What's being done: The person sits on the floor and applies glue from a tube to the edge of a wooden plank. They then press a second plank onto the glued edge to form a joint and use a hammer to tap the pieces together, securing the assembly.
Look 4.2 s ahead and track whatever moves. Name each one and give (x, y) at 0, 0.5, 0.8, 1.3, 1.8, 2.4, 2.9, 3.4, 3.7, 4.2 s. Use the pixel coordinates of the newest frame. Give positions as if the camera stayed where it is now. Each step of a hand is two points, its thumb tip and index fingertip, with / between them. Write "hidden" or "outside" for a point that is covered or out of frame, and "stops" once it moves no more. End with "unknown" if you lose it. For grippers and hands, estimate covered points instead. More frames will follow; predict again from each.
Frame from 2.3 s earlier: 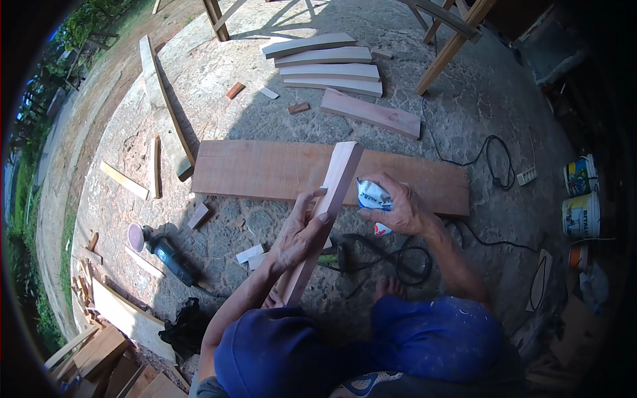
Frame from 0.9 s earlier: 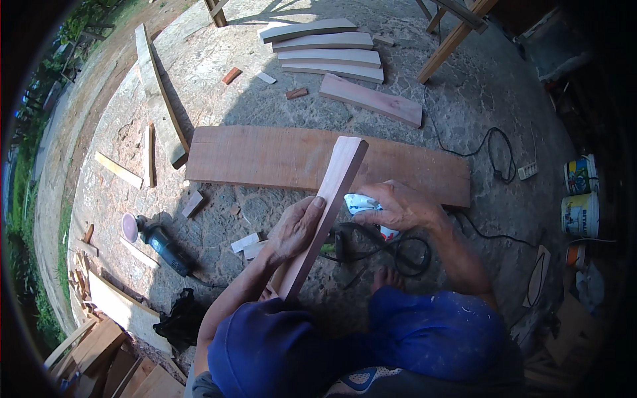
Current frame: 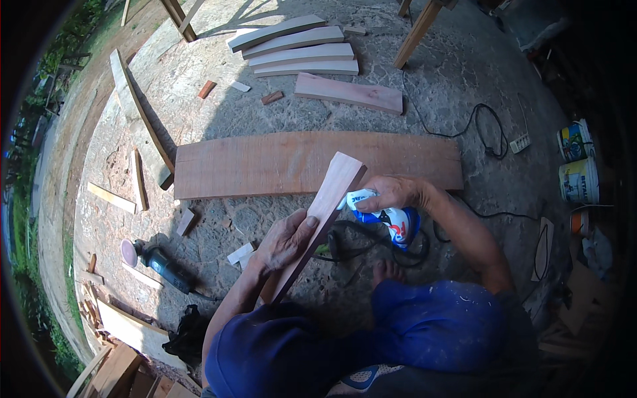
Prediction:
pale curved wooden plank: (315, 225) (292, 219) (296, 219) (292, 214) (302, 214) (321, 227) (309, 217) (309, 222) (308, 228) (312, 221)
blue and white glue pouch: (384, 212) (441, 181) (476, 173) (473, 173) (469, 181) stops
left hand: (312, 218)/(315, 229) (286, 201)/(309, 215) (291, 203)/(312, 217) (288, 188)/(311, 199) (294, 190)/(315, 202) (322, 216)/(327, 232) (303, 193)/(321, 213) (306, 199)/(323, 219) (307, 204)/(322, 225) (307, 195)/(330, 215)
right hand: (356, 209)/(364, 215) (433, 168)/(454, 148) (472, 167)/(499, 157) (465, 169)/(486, 158) (466, 175)/(488, 163) (371, 163)/(369, 156) (365, 185)/(345, 163) (365, 189)/(332, 174) (375, 171)/(345, 150) (349, 192)/(339, 146)

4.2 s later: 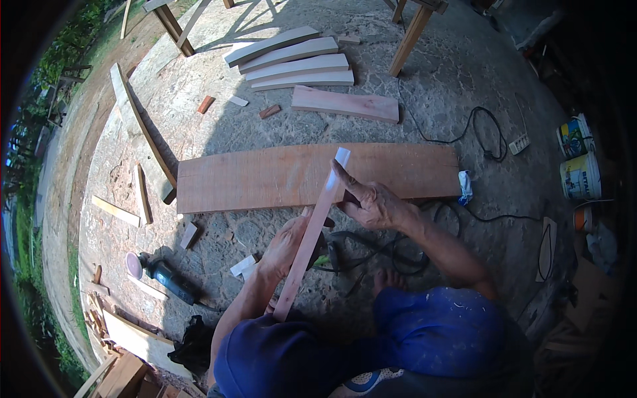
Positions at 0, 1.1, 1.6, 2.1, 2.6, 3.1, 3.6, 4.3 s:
pale curved wooden plank: (312, 234) (308, 229) (308, 219) (307, 219) (303, 212) (298, 206) (291, 203) (267, 201)
left hand: (306, 209)/(330, 227) (301, 201)/(321, 220) (302, 191)/(320, 206) (300, 186)/(318, 207) (292, 181)/(313, 197) (285, 170)/(310, 188) (277, 172)/(300, 186) (255, 178)/(280, 185)
right hand: (348, 204)/(335, 160) (342, 221)/(314, 195) (338, 243)/(305, 216) (336, 224)/(306, 197) (327, 272)/(291, 252) (331, 263)/(298, 234) (334, 304)/(297, 302) (340, 259)/(310, 239)

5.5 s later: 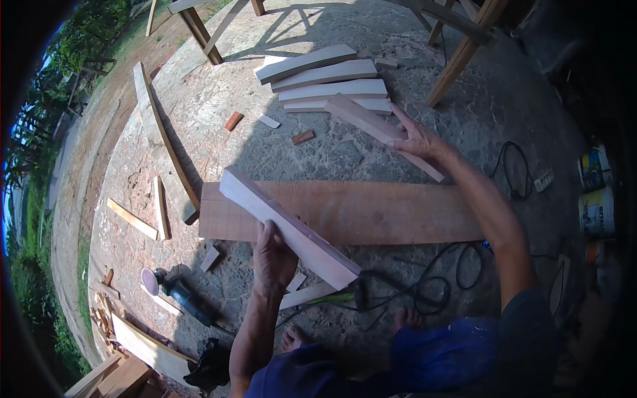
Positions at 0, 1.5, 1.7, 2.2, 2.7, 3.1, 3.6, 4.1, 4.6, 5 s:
pale curved wooden plank: (289, 229) (284, 235) (289, 227) (296, 229) (313, 232) (316, 233) (310, 241) (311, 242) (318, 236) (318, 239)
pinkish wooden plank with a knot: (384, 132) (377, 192) (384, 194) (377, 195) (355, 196) (350, 195) (361, 205) (363, 209) (366, 198) (341, 211)
left hand: (268, 221)/(271, 203) (269, 226)/(269, 213) (276, 224)/(267, 210) (284, 225)/(275, 212) (299, 223)/(296, 210) (302, 221)/(303, 211) (292, 228)/(304, 220) (290, 229)/(303, 222) (302, 221)/(309, 212) (305, 220)/(317, 202)
right hand: (391, 148)/(391, 104) (406, 182)/(410, 156) (399, 184)/(406, 156) (388, 223)/(385, 174) (370, 199)/(357, 171) (363, 211)/(362, 166) (351, 217)/(372, 167) (368, 202)/(378, 168) (372, 186)/(371, 164) (351, 196)/(345, 171)

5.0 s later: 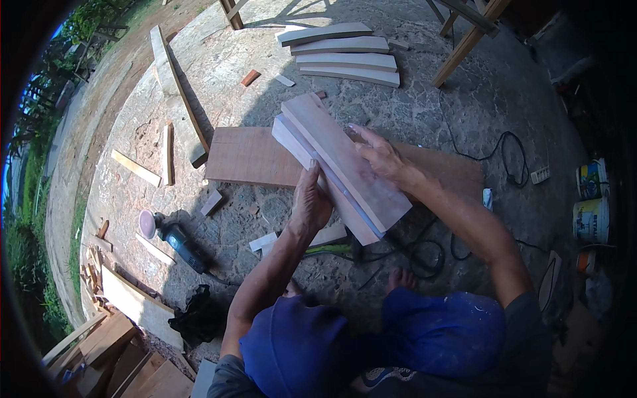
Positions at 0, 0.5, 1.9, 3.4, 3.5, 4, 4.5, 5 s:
pale curved wooden plank: (323, 183) (317, 181) (315, 174) (318, 175) (318, 177) (305, 176) (316, 174) (319, 175)
pinkish wooden plank with a knot: (347, 159) (339, 164) (315, 156) (319, 155) (319, 156) (308, 155) (318, 154) (320, 155)
left hand: (314, 160)/(325, 151) (310, 161)/(323, 151) (304, 167)/(310, 172) (234, 149)/(233, 147) (233, 149)/(233, 147) (234, 149)/(232, 146) (236, 149)/(224, 145) (240, 149)/(229, 145)
right hand: (358, 146)/(354, 127) (349, 151)/(343, 133) (377, 178)/(371, 158) (382, 178)/(376, 159) (382, 177)/(375, 158) (384, 175)/(391, 153) (376, 176)/(377, 176) (374, 175)/(380, 181)

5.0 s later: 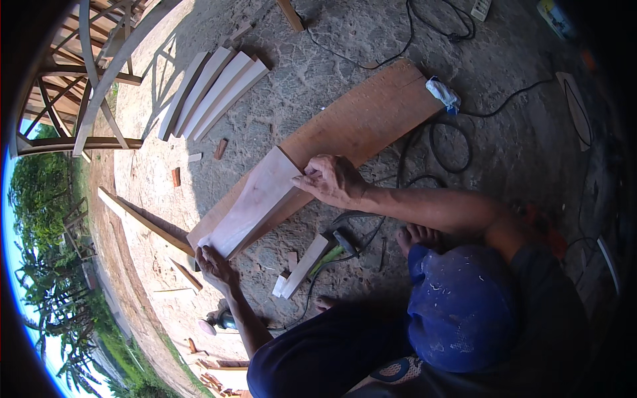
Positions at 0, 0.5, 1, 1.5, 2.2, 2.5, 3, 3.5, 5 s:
left hand: (204, 247)/(200, 245) (220, 258)/(205, 246) (231, 256)/(215, 244) (217, 265)/(207, 255) (213, 263)/(219, 261) (215, 262)/(220, 259) (218, 258)/(223, 256) (218, 259)/(222, 256) (228, 257)/(217, 246)
right hand: (298, 183)/(312, 177) (308, 164)/(323, 161) (313, 160)/(325, 159) (297, 179)/(313, 168) (316, 184)/(309, 165) (318, 174)/(313, 171) (311, 175)/(317, 165) (313, 174)/(293, 163) (320, 161)/(300, 159)

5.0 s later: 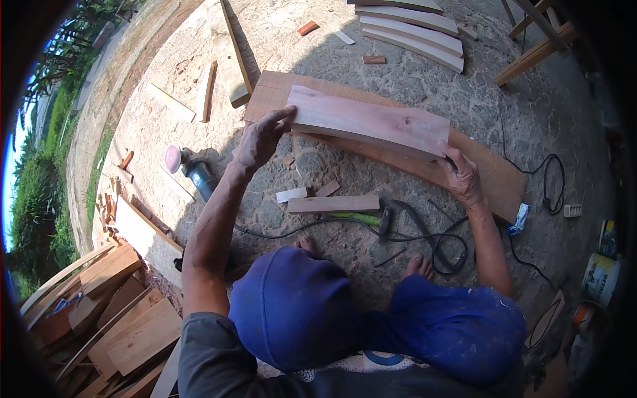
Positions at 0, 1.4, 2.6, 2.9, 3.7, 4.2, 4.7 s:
pinkish wooden plank with a knot: (368, 119) (367, 118) (365, 120) (370, 118) (379, 114) stops
black plastic bag: hidden hidden (192, 253) (192, 253) (182, 254) (221, 250) (226, 241)
left hand: (285, 126)/(290, 108) (282, 127)/(286, 110) (395, 127)/(400, 107) (408, 127)/(407, 111) (409, 124)/(411, 110) stops
right hand: (441, 161)/(441, 145) (435, 162)/(437, 143) (444, 162)/(462, 134) (464, 171)/(472, 147) (240, 267)/(224, 265) (277, 265)/(258, 265) (258, 258)/(247, 244)

